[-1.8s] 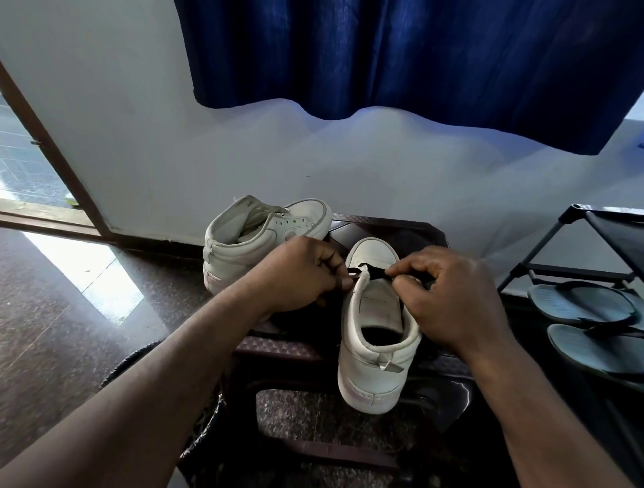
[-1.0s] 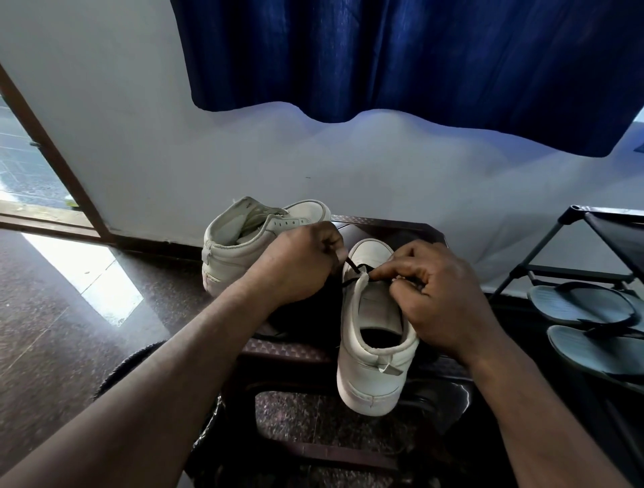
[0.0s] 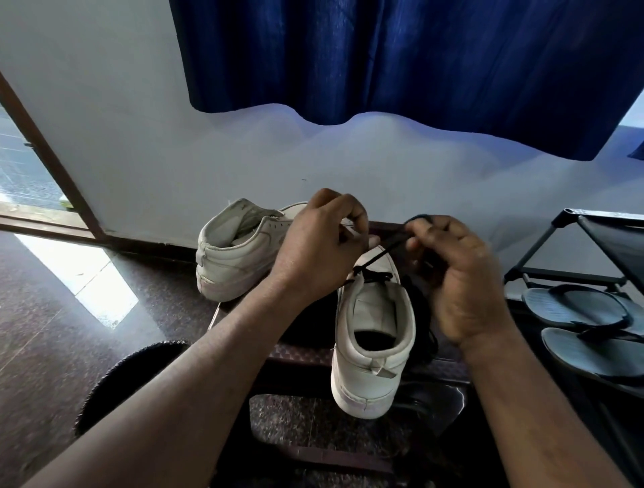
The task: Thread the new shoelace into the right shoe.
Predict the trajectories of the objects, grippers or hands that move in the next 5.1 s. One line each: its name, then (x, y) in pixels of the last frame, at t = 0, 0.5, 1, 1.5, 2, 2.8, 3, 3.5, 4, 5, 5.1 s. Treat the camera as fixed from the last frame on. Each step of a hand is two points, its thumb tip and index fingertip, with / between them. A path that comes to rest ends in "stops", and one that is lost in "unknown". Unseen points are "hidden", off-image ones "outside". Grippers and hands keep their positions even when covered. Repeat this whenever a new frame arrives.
black shoelace: (377, 258) (431, 240) (448, 237) (381, 272) (384, 268) (379, 257) (382, 242) (378, 273) (381, 272) (393, 275) (393, 274)
left hand: (374, 240)/(362, 233) (391, 256)/(384, 271) (386, 247)/(376, 272) (389, 227)/(394, 240) (367, 237)/(369, 248) (355, 236)/(354, 243) (341, 242)/(336, 236) (345, 236)/(348, 240) (380, 250)/(377, 249) (385, 267)/(371, 277) (387, 269)/(368, 279)
right hand: (414, 226)/(410, 230) (497, 216)/(493, 212) (561, 204)/(565, 199) (463, 219)/(491, 209) (452, 228)/(454, 238) (455, 220)/(451, 235) (446, 224)/(444, 239) (413, 238)/(414, 249) (399, 251)/(395, 246) (407, 275)/(407, 290) (410, 274)/(411, 296)

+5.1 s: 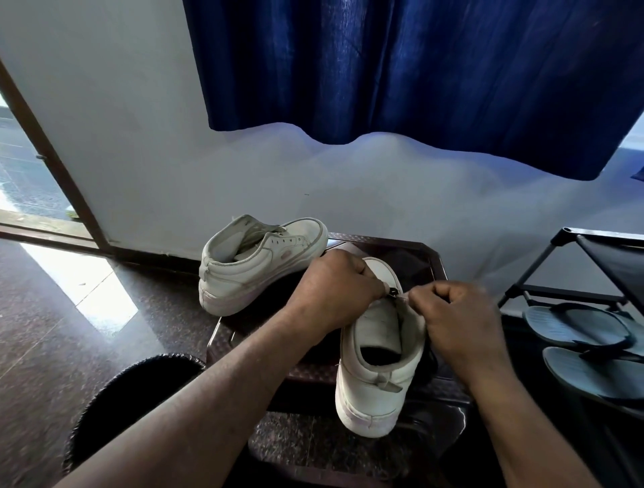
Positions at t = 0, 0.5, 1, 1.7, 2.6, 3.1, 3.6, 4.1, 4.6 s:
left hand: (386, 286)/(367, 296) (397, 291)/(380, 300) (393, 288)/(377, 299) (394, 291)/(380, 298) (392, 289)/(379, 300) (393, 284)/(376, 297) stops
right hand: (409, 292)/(409, 314) (416, 293)/(433, 329) (410, 278)/(401, 305) (424, 289)/(432, 284) (400, 293)/(402, 297) (418, 292)/(421, 292) (420, 302)/(428, 310) (408, 301)/(416, 312) (404, 299)/(408, 303)

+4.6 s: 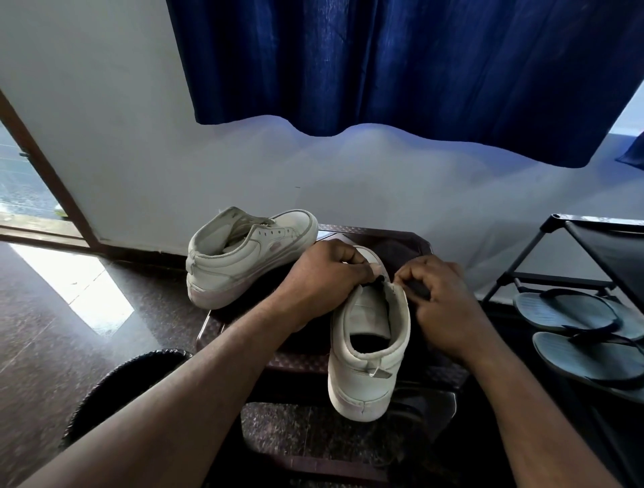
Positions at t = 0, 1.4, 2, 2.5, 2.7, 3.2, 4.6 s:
black shoelace: (379, 282) (371, 278) (376, 280) (378, 280) (375, 280) (367, 279) (366, 279)
left hand: (378, 267)/(365, 281) (362, 250)/(368, 242) (368, 272)/(370, 268) (369, 272)/(369, 276) (364, 271)/(364, 276) (353, 281)/(340, 294) (339, 275)/(328, 289)
right hand: (393, 288)/(397, 291) (412, 303)/(406, 296) (411, 303)/(414, 299) (403, 303)/(406, 301) (392, 300)/(390, 284) (394, 301)/(392, 294) (400, 298)/(404, 295)

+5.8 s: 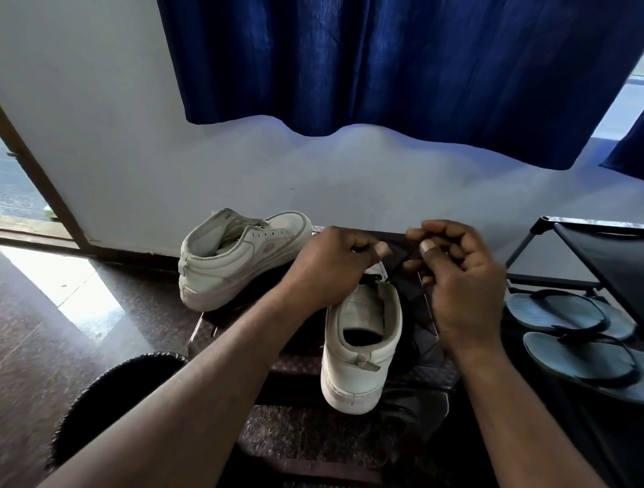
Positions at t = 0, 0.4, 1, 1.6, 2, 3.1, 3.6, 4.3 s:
black shoelace: (380, 273) (420, 247) (428, 237) (416, 246) (414, 247) (422, 261) (353, 270) (350, 271)
left hand: (386, 244)/(389, 254) (405, 254)/(413, 263) (413, 244)/(415, 257) (390, 251)/(388, 257) (383, 251)/(380, 258) (388, 265)/(374, 253) (345, 276)/(336, 292) (343, 277)/(333, 284)
right hand: (427, 244)/(425, 230) (435, 235)/(442, 217) (453, 231)/(464, 215) (470, 233)/(484, 215) (463, 234)/(480, 213) (483, 228)/(492, 230) (355, 274)/(358, 270) (353, 286)/(349, 281)

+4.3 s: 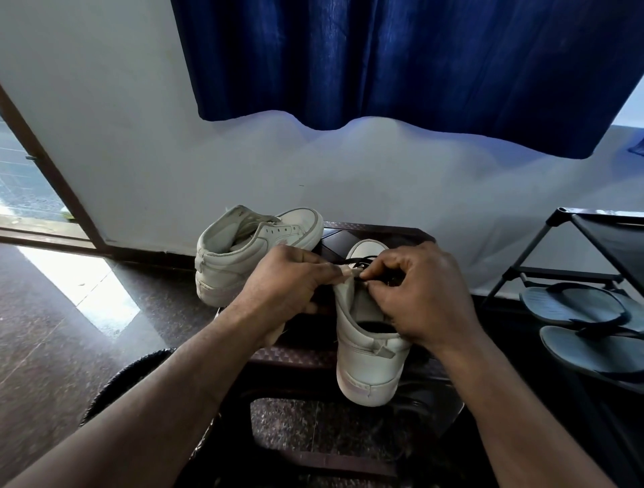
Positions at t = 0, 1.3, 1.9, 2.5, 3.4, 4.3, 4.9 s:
left hand: (357, 271)/(347, 279) (346, 271)/(342, 285) (351, 276)/(345, 286) (345, 276)/(337, 284) (319, 291)/(322, 288) (347, 273)/(342, 281) (331, 290)/(331, 290)
right hand: (367, 280)/(363, 275) (360, 281)/(361, 268) (364, 279)/(363, 267) (402, 244)/(403, 235) (398, 236)/(390, 227) (382, 250)/(371, 241) (397, 226)/(393, 216)

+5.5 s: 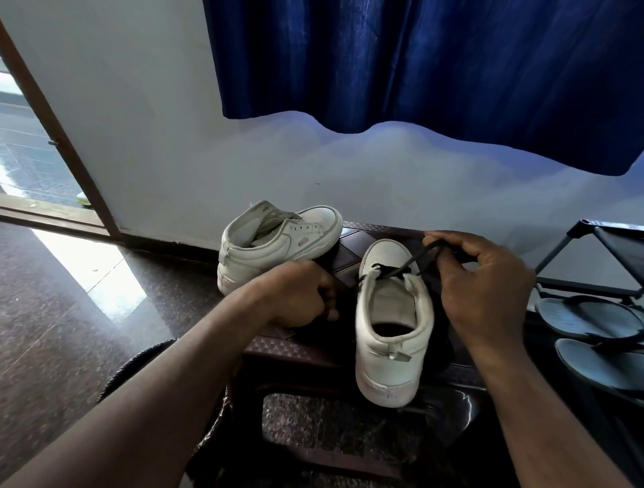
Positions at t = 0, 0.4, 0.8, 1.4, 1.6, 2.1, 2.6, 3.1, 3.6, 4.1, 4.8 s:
black shoelace: (396, 271) (400, 274) (389, 272) (381, 275) (382, 274) (384, 273) (384, 273) (381, 270) (404, 265) (448, 248) (422, 268)
left hand: (329, 311)/(325, 310) (378, 279)/(369, 288) (349, 296)/(339, 294) (359, 302)/(349, 304) (377, 283)/(348, 300) (378, 284)/(372, 290) (365, 280)/(367, 281) (384, 235)/(381, 224) (397, 250)/(391, 241) (409, 264)/(407, 275) (411, 253)/(410, 256)
right hand: (442, 239)/(429, 230) (416, 245)/(410, 238) (405, 259)/(397, 256) (406, 278)/(394, 269) (405, 283)/(392, 269) (403, 281)/(394, 270) (408, 274)/(396, 270) (399, 266)/(385, 258) (435, 244)/(433, 244) (504, 222)/(501, 216) (469, 243)/(497, 248)

